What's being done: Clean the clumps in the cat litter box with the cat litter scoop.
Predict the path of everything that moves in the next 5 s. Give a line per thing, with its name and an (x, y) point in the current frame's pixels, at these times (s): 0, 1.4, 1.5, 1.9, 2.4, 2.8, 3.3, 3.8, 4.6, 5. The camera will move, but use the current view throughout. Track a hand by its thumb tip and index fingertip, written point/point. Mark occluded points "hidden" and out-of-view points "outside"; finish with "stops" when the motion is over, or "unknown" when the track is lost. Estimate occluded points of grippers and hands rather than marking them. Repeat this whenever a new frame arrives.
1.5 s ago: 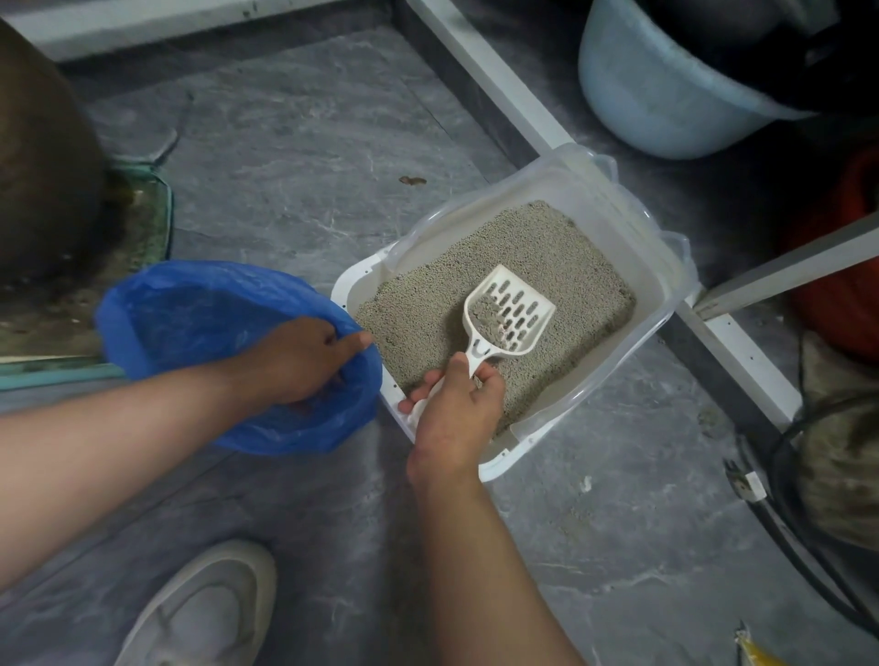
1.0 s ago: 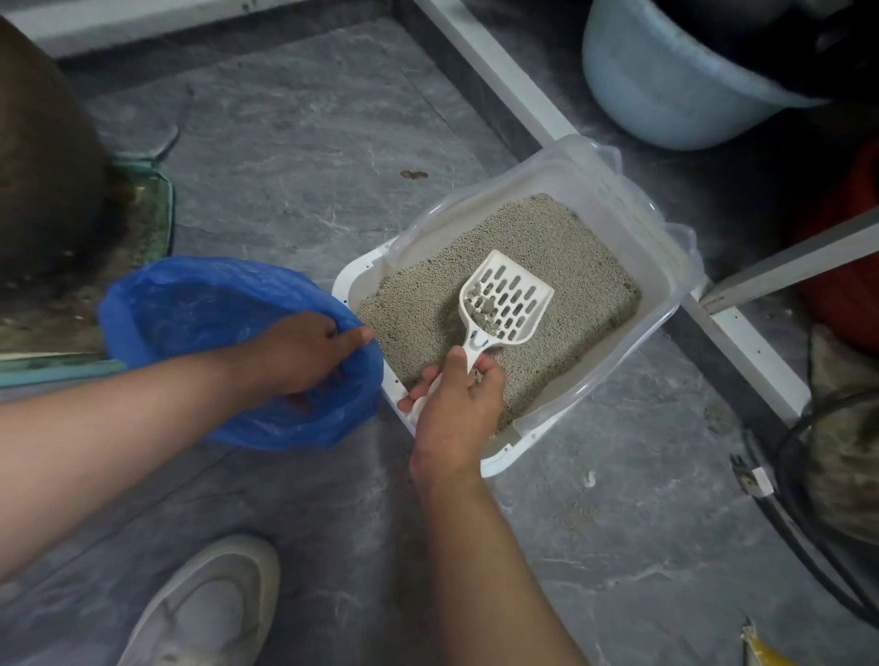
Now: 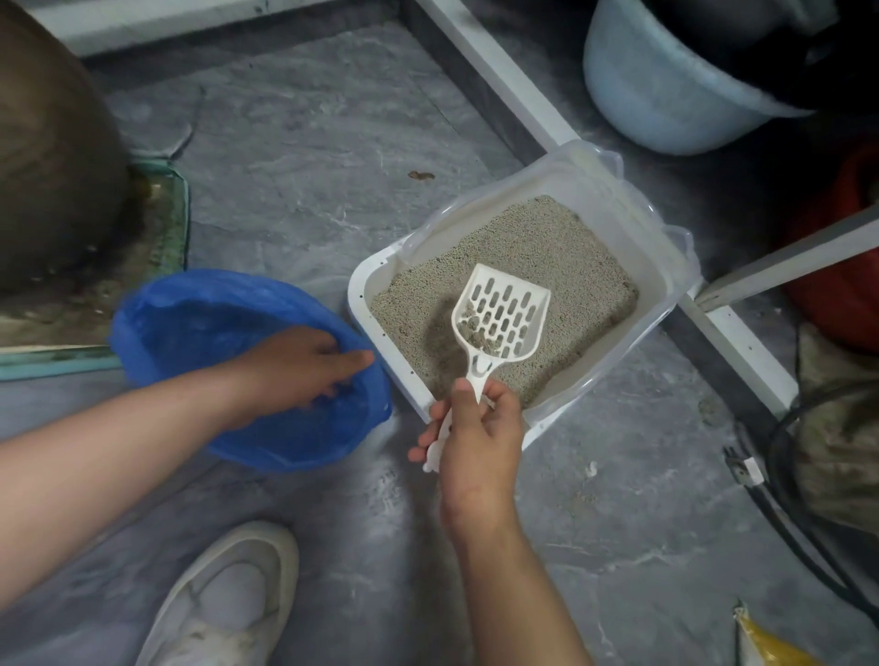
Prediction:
white slotted litter scoop: (493, 335) (453, 353) (446, 351) (380, 356) (337, 414) (332, 406) (332, 402) (335, 399) (463, 348) (489, 369)
blue plastic bag: (244, 354) (235, 398) (224, 411) (275, 402) (277, 404) (288, 397) (285, 407) (279, 397) (292, 395) (295, 394)
left hand: (373, 349)/(356, 378) (266, 324)/(254, 319) (242, 319)/(222, 321) (224, 341)/(219, 343) (198, 327)/(195, 328) (225, 332)/(214, 332) (206, 345)/(199, 339) (187, 342)/(179, 332) (264, 333)/(230, 353) (271, 325)/(216, 322)
right hand: (462, 382)/(467, 379) (443, 403)/(452, 397) (437, 402)/(442, 396) (387, 419)/(383, 408) (354, 465)/(341, 452) (352, 452)/(346, 446) (352, 442)/(353, 435) (354, 439)/(355, 431) (452, 393)/(438, 407) (477, 405)/(457, 415)

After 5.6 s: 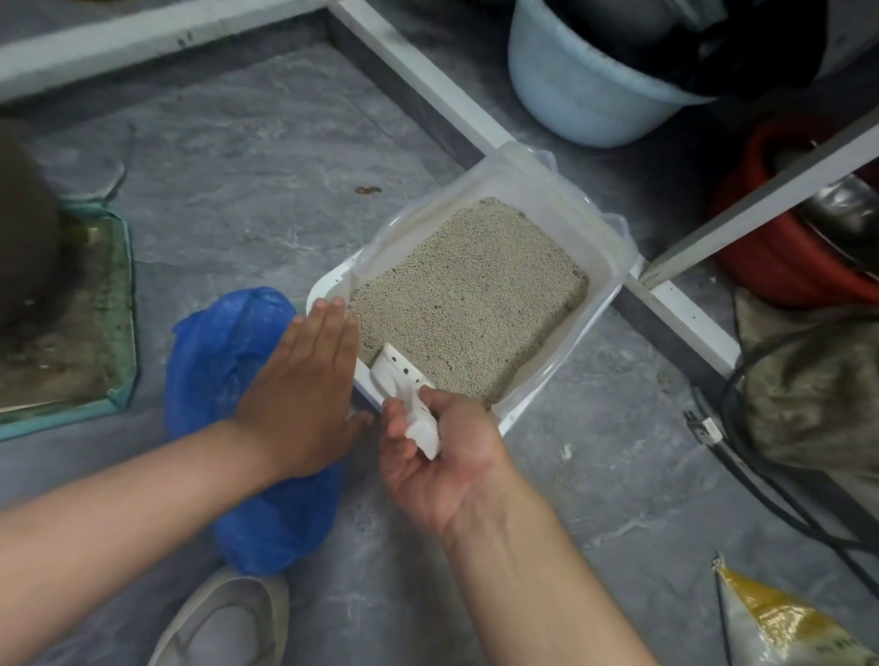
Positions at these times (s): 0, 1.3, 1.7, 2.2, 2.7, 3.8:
white slotted litter scoop: (404, 387) (374, 336) (404, 296) (451, 260) (469, 257) (457, 331)
left hand: (381, 404)/(350, 316) (339, 401)/(322, 328) (316, 417)/(321, 331) (310, 410)/(319, 326) (309, 391)/(315, 329) (336, 421)/(330, 330)
right hand: (413, 395)/(388, 394) (370, 340)/(351, 339) (388, 297)/(368, 294) (447, 264)/(434, 258) (464, 263)/(448, 272) (445, 363)/(426, 377)

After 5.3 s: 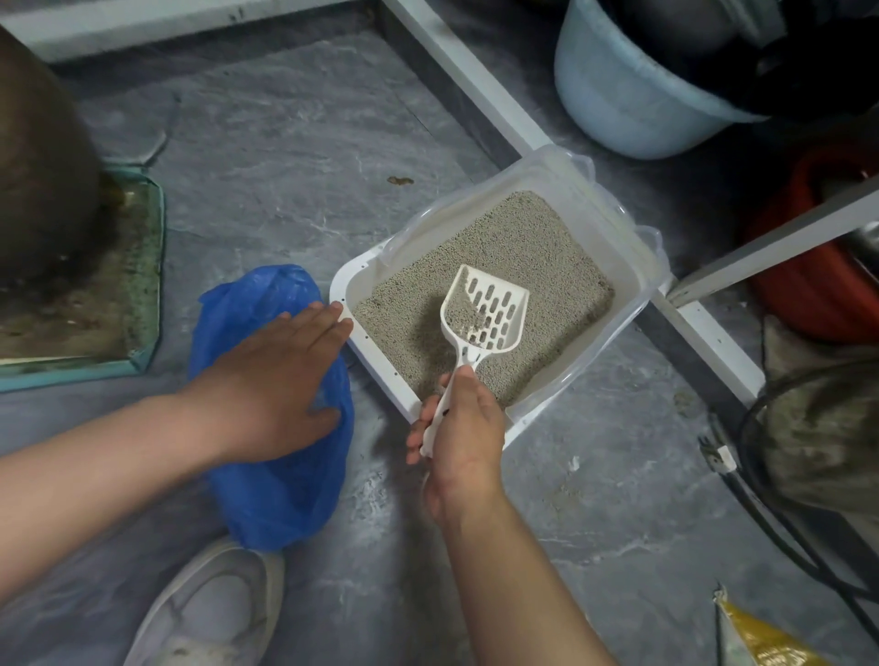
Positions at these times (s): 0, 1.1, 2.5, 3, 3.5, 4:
white slotted litter scoop: (478, 332) (491, 338) (323, 403) (332, 395) (462, 368) (442, 387)
left hand: (347, 404)/(352, 308) (287, 397)/(281, 304) (216, 383)/(264, 301) (224, 381)/(271, 301) (277, 346)/(288, 277) (378, 389)/(368, 340)
right hand: (463, 367)/(437, 384) (479, 376)/(453, 396) (342, 467)/(347, 446) (348, 464)/(350, 452) (432, 396)/(411, 406) (441, 382)/(423, 371)

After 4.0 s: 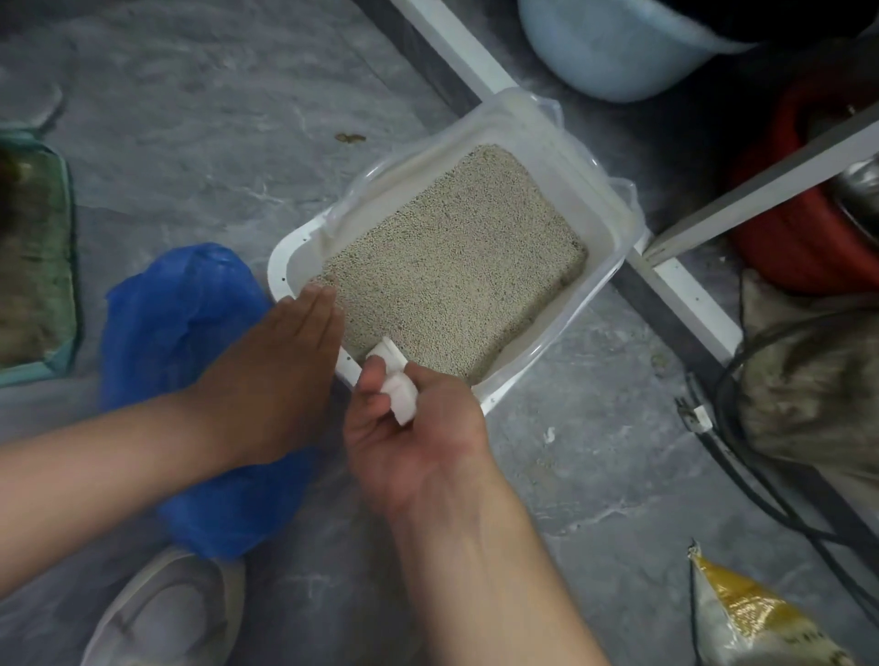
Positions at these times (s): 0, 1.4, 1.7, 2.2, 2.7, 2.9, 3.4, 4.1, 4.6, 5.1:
white slotted litter scoop: (393, 373) (509, 270) (510, 258) (531, 264) (529, 263) (530, 266) (534, 276) (511, 224) (451, 319) (441, 338)
left hand: (328, 376)/(317, 322) (284, 407)/(320, 313) (284, 419)/(317, 320) (268, 410)/(312, 331) (278, 429)/(319, 340) (277, 432)/(317, 338) (274, 434)/(318, 340) (273, 434)/(316, 344) (311, 416)/(327, 311) (249, 459)/(258, 362)
right hand: (392, 367)/(368, 357) (514, 273)/(497, 263) (523, 250)/(497, 250) (486, 258)/(532, 268) (519, 260)/(486, 278) (518, 263)/(486, 279) (520, 271)/(491, 281) (493, 258)/(463, 273) (450, 349)/(423, 377) (439, 377)/(415, 406)

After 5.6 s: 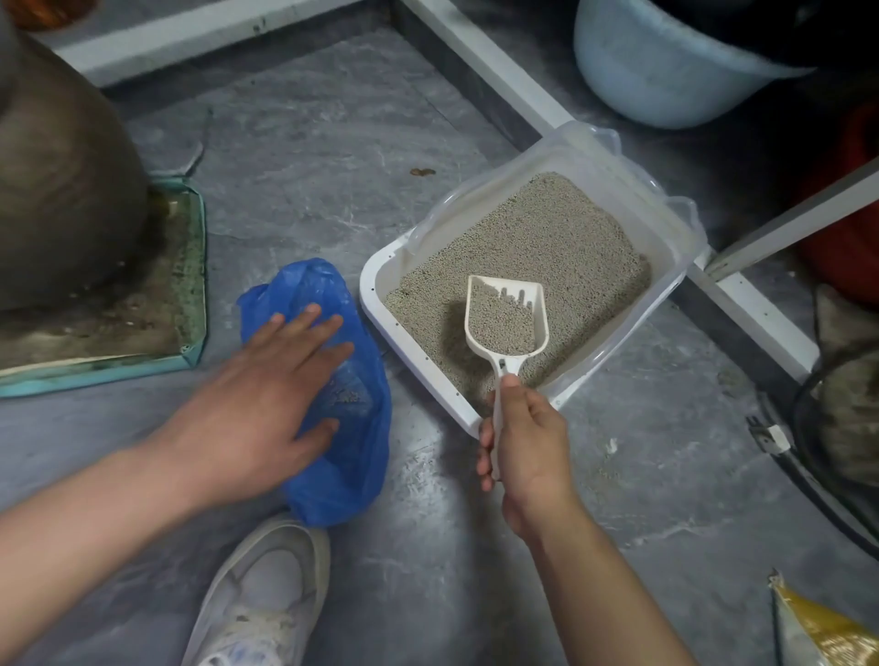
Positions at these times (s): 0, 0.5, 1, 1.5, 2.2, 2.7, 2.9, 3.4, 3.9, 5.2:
white slotted litter scoop: (507, 341) (505, 343) (511, 346) (492, 359) (434, 354) (360, 397) (359, 391) (370, 399) (369, 396) (498, 397)
left hand: (334, 426)/(344, 354) (313, 405)/(300, 336) (319, 415)/(306, 342) (316, 421)/(305, 343) (311, 420)/(299, 338) (299, 420)/(279, 328) (302, 420)/(281, 330) (305, 421)/(282, 328) (308, 423)/(286, 329) (328, 412)/(315, 315)
right hand: (511, 375)/(491, 406) (510, 380)/(493, 415) (514, 382)/(498, 420) (495, 397)/(477, 437) (428, 433)/(417, 435) (378, 464)/(377, 467) (377, 461)/(376, 456) (385, 461)/(385, 450) (388, 468)/(387, 452) (496, 423)/(476, 415)

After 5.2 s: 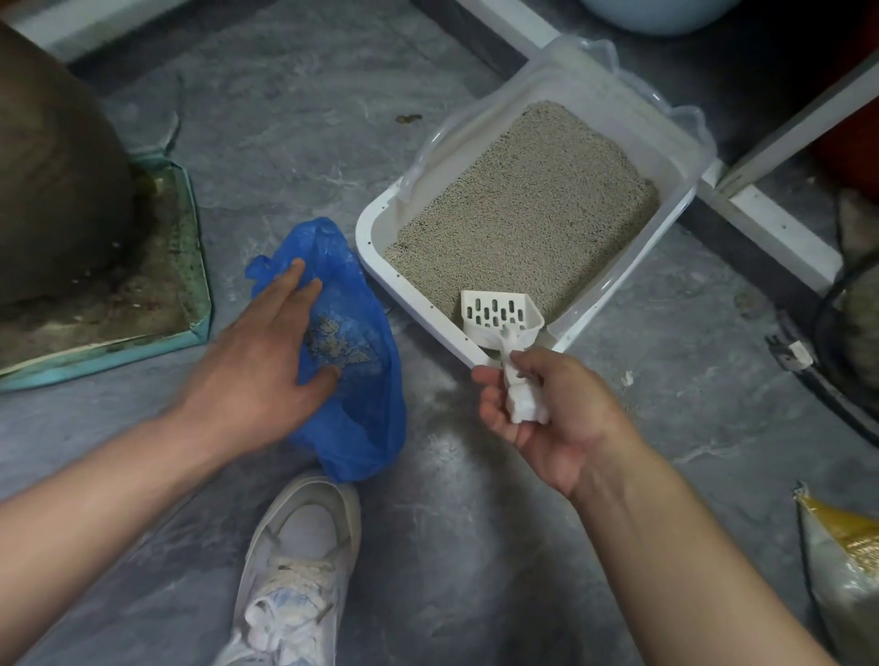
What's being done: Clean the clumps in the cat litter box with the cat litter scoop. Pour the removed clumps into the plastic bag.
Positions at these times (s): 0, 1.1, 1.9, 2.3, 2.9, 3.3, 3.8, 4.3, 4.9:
white slotted litter scoop: (507, 336) (493, 267) (493, 267) (493, 267) hidden hidden hidden hidden hidden
blue plastic bag: (341, 350) (341, 350) (316, 339) (312, 308) hidden hidden hidden hidden hidden
left hand: (338, 365)/(313, 271) (277, 258)/(239, 232) (202, 226)/(190, 202) (141, 86)/(127, 75) unknown
right hand: (507, 359)/(485, 353) (423, 367)/(407, 426) (393, 391)/(392, 416) (450, 375)/(453, 380) unknown

